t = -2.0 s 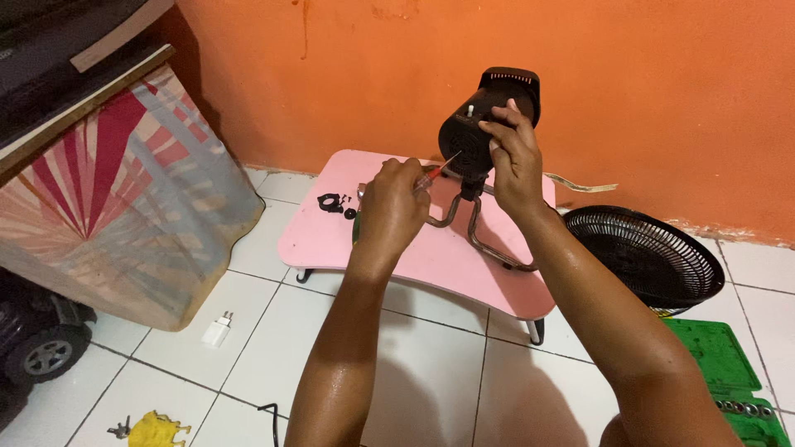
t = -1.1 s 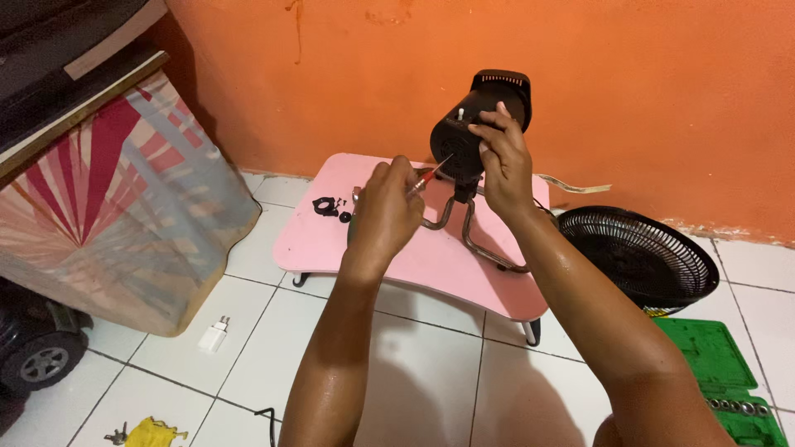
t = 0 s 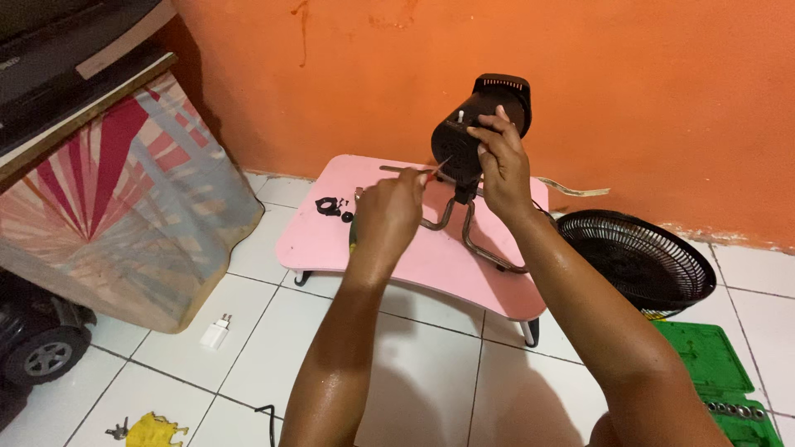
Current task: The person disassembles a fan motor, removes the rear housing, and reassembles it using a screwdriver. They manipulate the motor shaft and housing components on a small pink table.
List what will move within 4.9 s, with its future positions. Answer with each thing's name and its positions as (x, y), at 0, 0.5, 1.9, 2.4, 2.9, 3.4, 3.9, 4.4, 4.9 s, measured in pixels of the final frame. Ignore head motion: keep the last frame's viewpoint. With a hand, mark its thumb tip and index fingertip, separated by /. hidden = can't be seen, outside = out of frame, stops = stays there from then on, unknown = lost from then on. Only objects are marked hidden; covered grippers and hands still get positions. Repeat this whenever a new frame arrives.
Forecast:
red and clear screwdriver: (429, 175) (430, 177) (418, 181) (419, 178) (421, 184) (424, 183) (397, 200) (382, 223) (384, 229)
left hand: (420, 187)/(407, 189) (423, 190)/(410, 186) (415, 191)/(400, 191) (413, 186)/(396, 193) (427, 202)/(404, 190) (421, 193)/(407, 204) (400, 199)/(391, 216) (383, 225)/(374, 225) (388, 243)/(380, 234)
right hand: (485, 148)/(470, 135) (482, 148)/(467, 135) (479, 147)/(467, 133) (481, 146)/(466, 134) (481, 146)/(468, 133) (480, 148)/(467, 133) (470, 154)/(468, 133) (448, 195)/(441, 182) (430, 248)/(433, 250)

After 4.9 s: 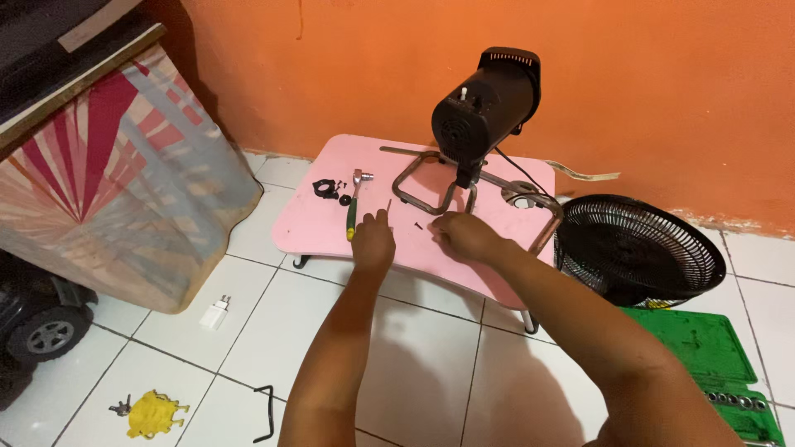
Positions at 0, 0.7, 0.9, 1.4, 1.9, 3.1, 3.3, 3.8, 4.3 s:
black fan motor on metal stand: (482, 115) (482, 115) (482, 115) (482, 115) (482, 115) (486, 115) (476, 123) (441, 129) (423, 136)
red and clear screwdriver: (386, 214) (392, 223) (393, 232) (388, 222) (408, 212) (567, 186) (557, 189) (533, 186) (524, 180)
small dark screw: (419, 226) (399, 209) (394, 205) hidden hidden hidden hidden hidden hidden
left hand: (390, 228)/(382, 219) (392, 221)/(391, 214) (389, 217)/(392, 204) (337, 217)/(337, 215) (355, 209)/(350, 197) (473, 212)/(450, 181) (455, 207)/(443, 176) (422, 205)/(425, 180) (418, 203)/(410, 167)
right hand: (433, 234)/(437, 236) (411, 216)/(415, 215) (399, 208)/(401, 202) (383, 228)/(393, 216) (401, 226)/(403, 209) (556, 197)/(562, 179) (549, 195)/(553, 179) (531, 195)/(525, 184) (521, 188)/(516, 182)

